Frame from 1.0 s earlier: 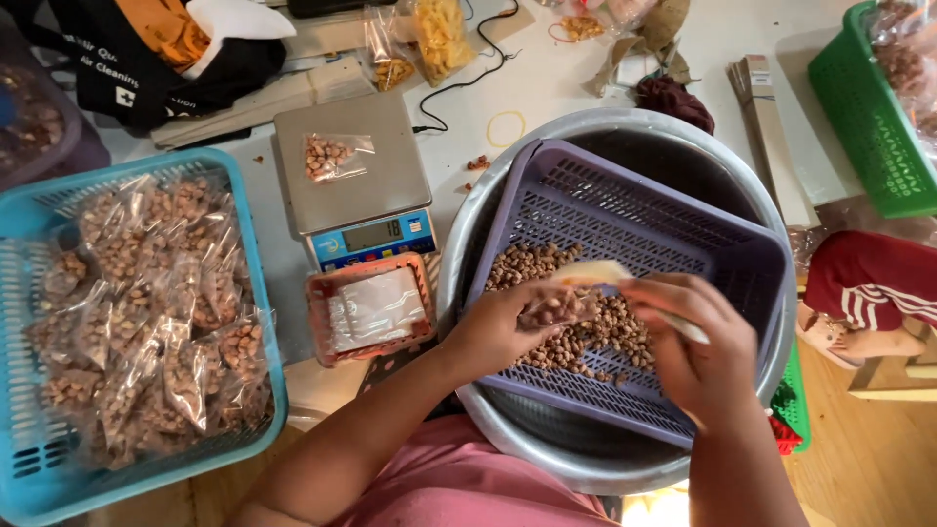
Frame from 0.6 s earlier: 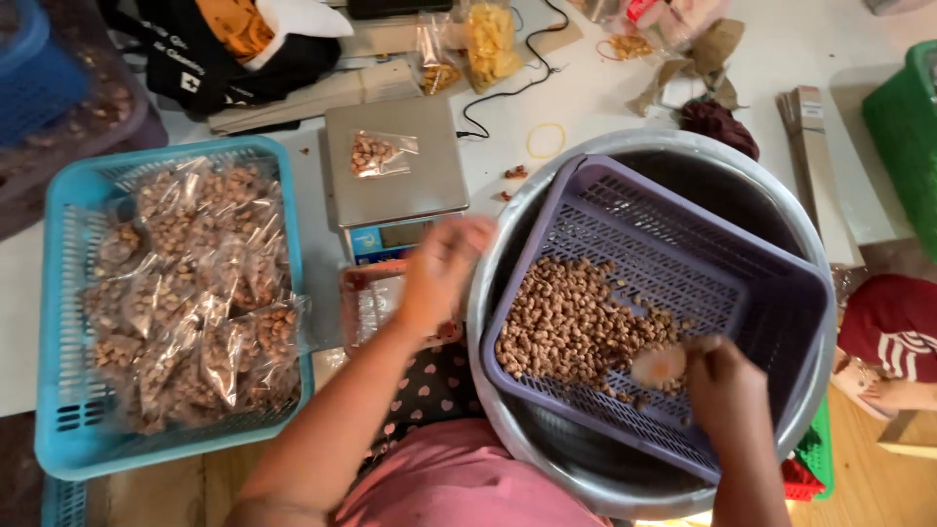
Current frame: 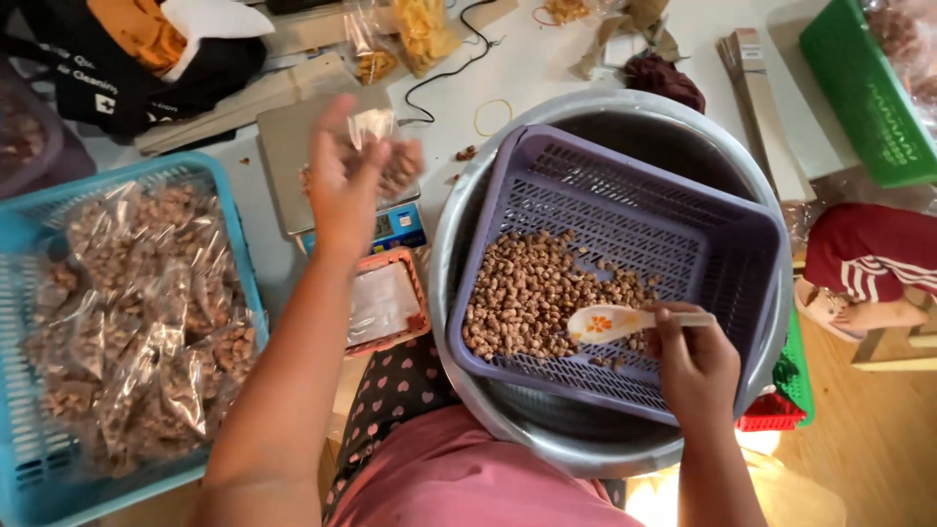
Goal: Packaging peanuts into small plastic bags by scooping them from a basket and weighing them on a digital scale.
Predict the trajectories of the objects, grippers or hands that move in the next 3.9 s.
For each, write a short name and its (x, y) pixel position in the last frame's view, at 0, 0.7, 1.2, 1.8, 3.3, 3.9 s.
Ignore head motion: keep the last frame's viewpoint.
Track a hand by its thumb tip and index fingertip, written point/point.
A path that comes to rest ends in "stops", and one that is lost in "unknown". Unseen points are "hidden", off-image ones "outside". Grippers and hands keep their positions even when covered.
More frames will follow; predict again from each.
white plastic spoon with orange flower: (627, 321) (634, 318) (686, 307) (703, 327) (684, 343) (685, 336)
small clear bag of peanuts: (312, 181) (312, 181) (312, 181) (312, 181) (516, 348) hidden
small clear bag of peanuts: (388, 158) (534, 340) (536, 338) (303, 148) (299, 159) (299, 159)
left hand: (385, 142)/(369, 127) (540, 371)/(560, 320) (536, 341)/(549, 322) (359, 189)/(327, 173) (521, 296)/(549, 314) (334, 194)/(326, 168)
right hand: (661, 314)/(648, 310) (667, 311)/(653, 312) (747, 306)/(731, 301) (753, 324)/(739, 319) (733, 342)/(723, 332) (731, 328)/(717, 327)

